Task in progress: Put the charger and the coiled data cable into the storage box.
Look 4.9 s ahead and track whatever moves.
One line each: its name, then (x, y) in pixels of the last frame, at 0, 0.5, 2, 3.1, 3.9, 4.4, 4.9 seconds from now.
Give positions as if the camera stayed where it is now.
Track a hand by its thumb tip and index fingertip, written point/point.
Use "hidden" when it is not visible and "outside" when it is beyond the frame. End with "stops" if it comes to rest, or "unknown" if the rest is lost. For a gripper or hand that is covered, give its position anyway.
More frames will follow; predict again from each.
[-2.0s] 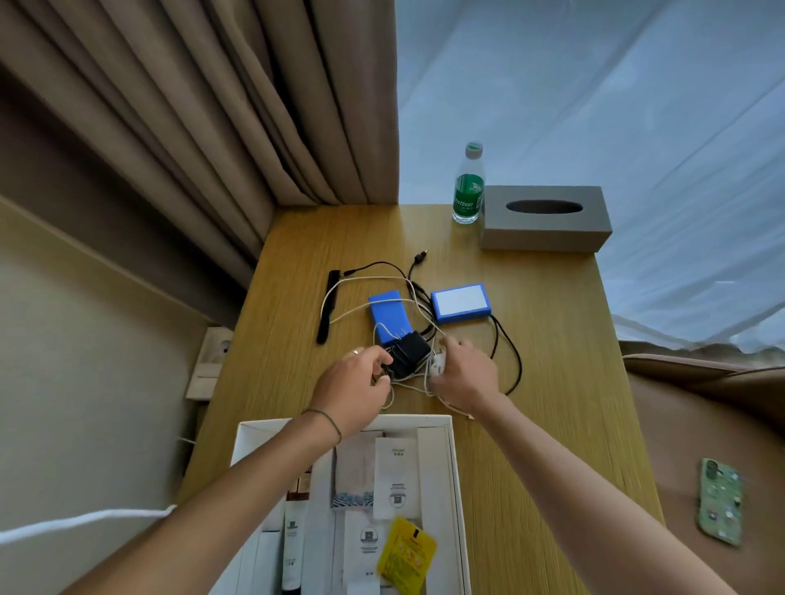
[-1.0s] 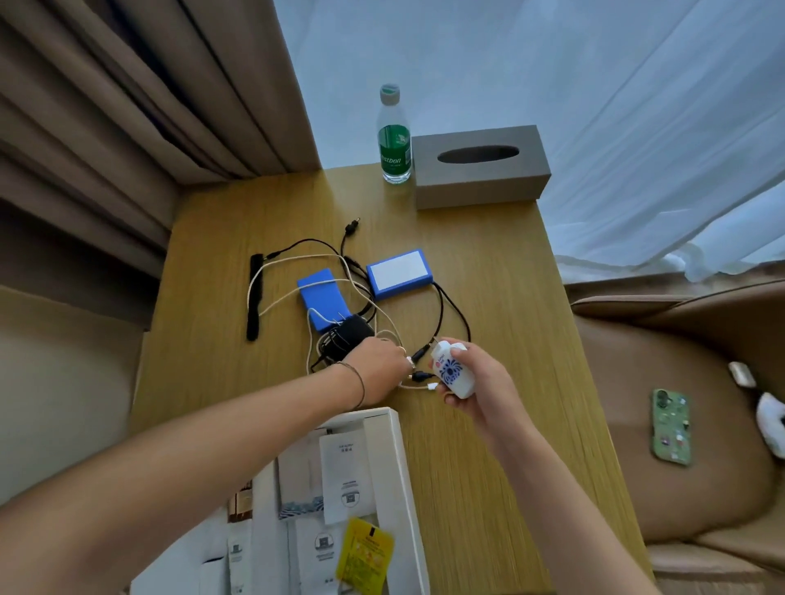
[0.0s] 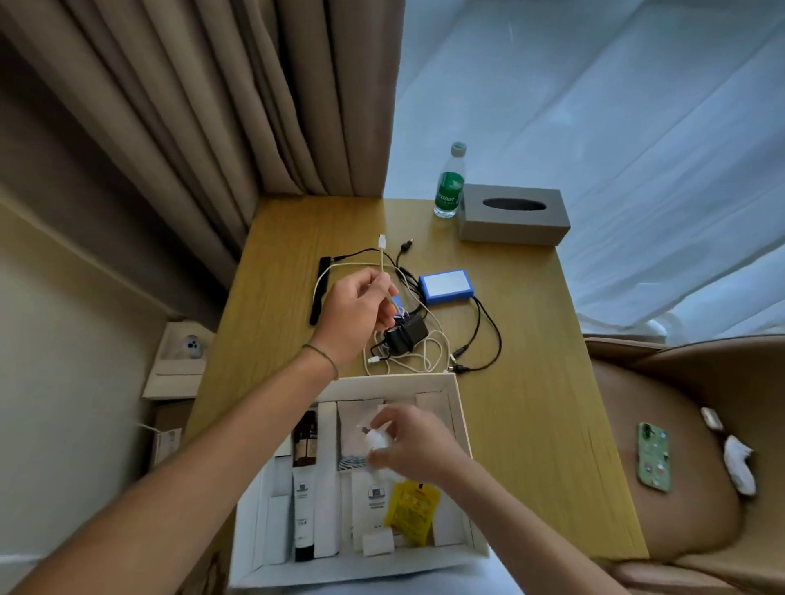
white charger with blue pattern: (383, 451) (356, 494) stops
cream data cable: (380, 275) (336, 299) (305, 311) (310, 296) (316, 314) (282, 299) (313, 312)
left hand: (382, 277)/(394, 297) (329, 305)/(339, 337) (299, 274)/(311, 304) (306, 269)/(319, 276) (345, 321)/(341, 357) (285, 272)/(321, 293) (295, 271)/(319, 318)
right hand: (364, 459)/(369, 423) (382, 369)/(378, 346) (321, 261)/(335, 298) (322, 281)/(331, 312) (375, 256)/(385, 284) (310, 295)/(300, 319) (340, 293)/(345, 326)

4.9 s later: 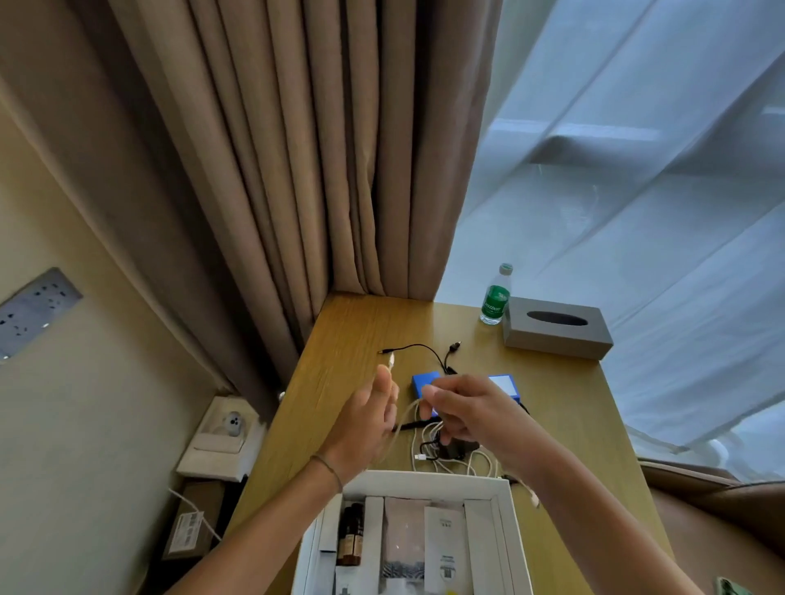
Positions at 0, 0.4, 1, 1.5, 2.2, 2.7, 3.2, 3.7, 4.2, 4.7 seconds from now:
cream data cable: (397, 402) (399, 394) (380, 433) (416, 480) (445, 525) (436, 557) stops
black comb: (411, 426) (411, 426) (411, 426) (411, 426) (411, 426) (411, 426) (411, 426) (414, 415) (421, 399) (440, 416)
left hand: (390, 367)/(398, 408) (410, 383)/(419, 420) (377, 389)/(391, 427) (440, 479)/(429, 488) (449, 538)/(441, 506) (463, 534)/(448, 502) (416, 426)/(423, 427) (410, 430)/(407, 421) (404, 406)/(404, 412) (425, 432)/(425, 434)
right hand: (421, 389)/(425, 418) (421, 370)/(425, 403) (414, 477)/(423, 512) (455, 520)/(450, 529) (480, 542)/(467, 548) (475, 492)/(463, 494) (474, 412)/(465, 417) (482, 424)/(473, 427) (492, 444)/(480, 445) (480, 485)/(475, 471)

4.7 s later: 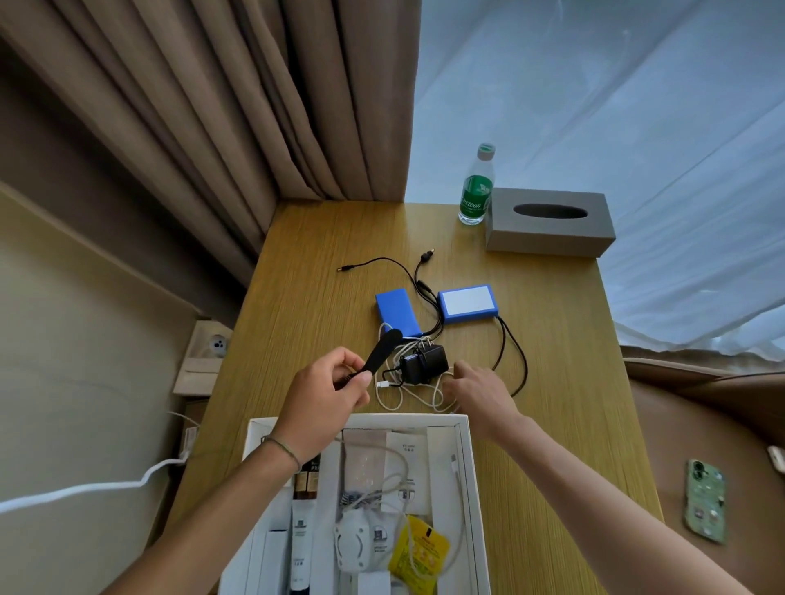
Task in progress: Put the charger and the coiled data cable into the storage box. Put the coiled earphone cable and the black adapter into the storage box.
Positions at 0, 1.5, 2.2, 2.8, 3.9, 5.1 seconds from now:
long white cable: (413, 389) (415, 400) (317, 390) (331, 368) (367, 359) (281, 341)
black comb: (367, 367) (356, 488) stops
left hand: (366, 375)/(365, 378) (387, 370)/(380, 318) (254, 167)/(289, 235) (336, 330)/(323, 354) (293, 300)/(336, 320) (306, 270)/(325, 292)
right hand: (447, 409)/(442, 394) (453, 281)/(441, 299) (308, 314)/(297, 312) (328, 252)/(320, 291) (387, 337)/(373, 331) (342, 295)/(343, 346)

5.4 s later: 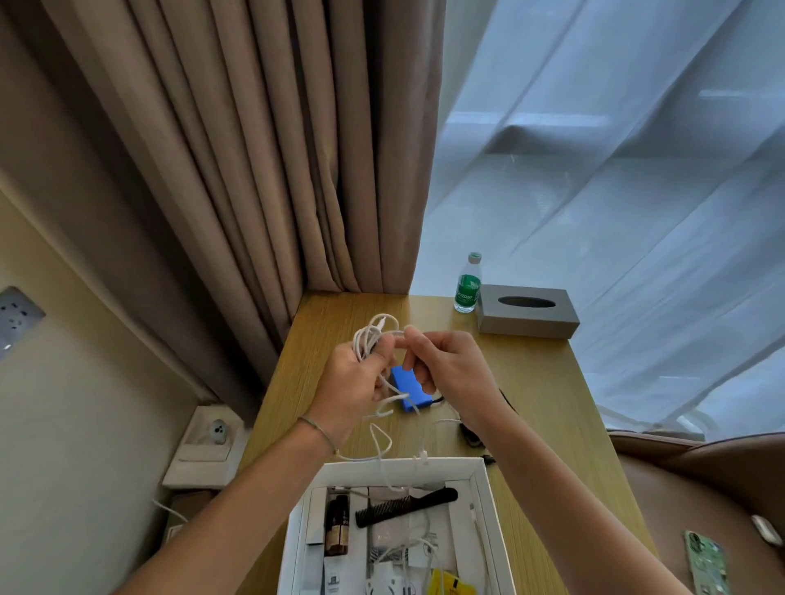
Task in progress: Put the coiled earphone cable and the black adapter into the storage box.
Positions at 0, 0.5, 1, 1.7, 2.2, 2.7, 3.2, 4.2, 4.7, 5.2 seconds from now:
long white cable: (380, 358) (363, 341) (383, 357) (364, 372) (387, 393) (388, 424) (365, 448) (451, 552) (434, 568) (434, 568)
left hand: (390, 334)/(411, 343) (350, 291)/(374, 315) (413, 392)/(371, 380) (346, 329)/(376, 347) (418, 402)/(391, 409) (409, 413)/(409, 432) (369, 406)/(379, 429) (456, 572)/(442, 521) (469, 568)/(455, 532) (440, 440)/(445, 419)
right hand: (408, 326)/(402, 362) (358, 395)/(348, 400) (412, 397)/(421, 416) (379, 432)/(391, 450) (442, 392)/(433, 408) (441, 402)/(428, 417) (413, 466)/(407, 454) (476, 524)/(460, 522) (474, 500)/(459, 500) (506, 426)/(493, 419)

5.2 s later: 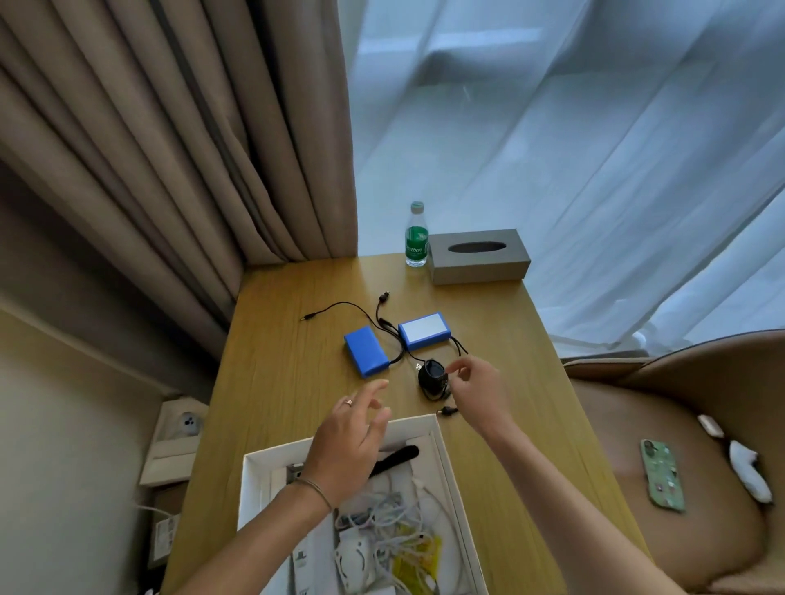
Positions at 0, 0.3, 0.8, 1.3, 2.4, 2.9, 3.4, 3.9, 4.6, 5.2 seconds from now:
black power adapter with cord: (433, 379) (432, 377) (420, 361) (416, 356) (399, 359) (394, 390) (374, 397) (398, 376) (412, 357) (378, 389)
left hand: (384, 406)/(389, 383) (379, 381)/(387, 374) (369, 372)/(384, 368) (388, 343)/(394, 338) (359, 377)/(358, 383) (368, 390)/(374, 390) (379, 383)/(371, 394) (371, 419)/(348, 438) (367, 412)/(345, 446) (362, 387)/(338, 432)
right hand: (456, 379)/(443, 373) (435, 382)/(443, 364) (429, 347)/(428, 351) (433, 340)/(419, 336) (398, 363)/(402, 331) (386, 393)/(381, 367) (387, 409)/(405, 368) (412, 379)/(430, 362) (424, 367)/(455, 365) (394, 407)/(434, 394)

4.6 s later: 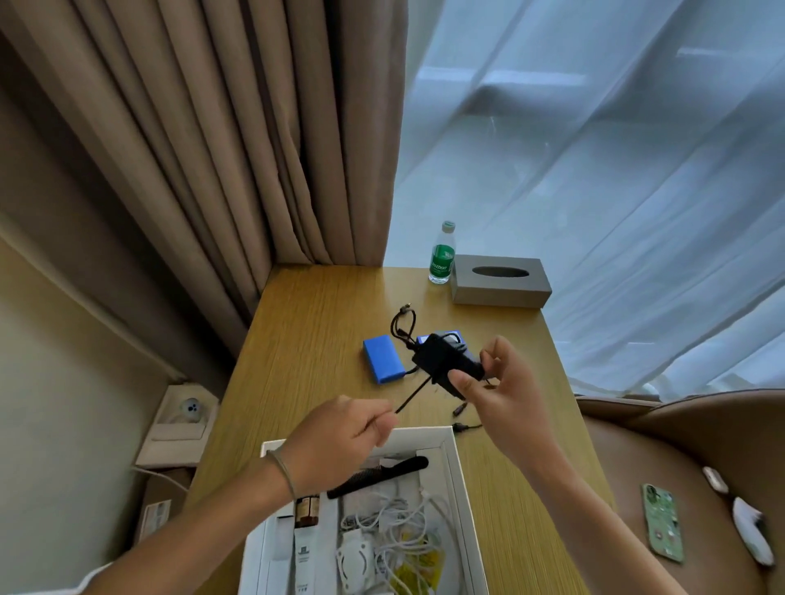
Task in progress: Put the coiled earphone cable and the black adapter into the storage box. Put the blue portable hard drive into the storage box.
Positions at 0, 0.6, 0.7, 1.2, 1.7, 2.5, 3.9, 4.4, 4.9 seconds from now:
black power adapter with cord: (448, 364) (417, 389) (420, 389) (398, 458) (394, 478) (393, 513) (386, 511) stops
left hand: (398, 412)/(374, 442) (398, 387)/(369, 428) (394, 408)/(378, 437) (397, 439)/(385, 432) (390, 458)/(395, 457) (392, 492)/(380, 484) (389, 373)/(398, 373) (422, 353)/(425, 334) (461, 359)/(436, 293)
right hand: (455, 376)/(489, 377) (432, 409)/(470, 401) (429, 398)/(469, 401) (410, 466)/(425, 442) (411, 469)/(420, 452) (447, 493)/(441, 489) (449, 360)/(444, 330) (451, 355)/(455, 321) (449, 360)/(439, 304)

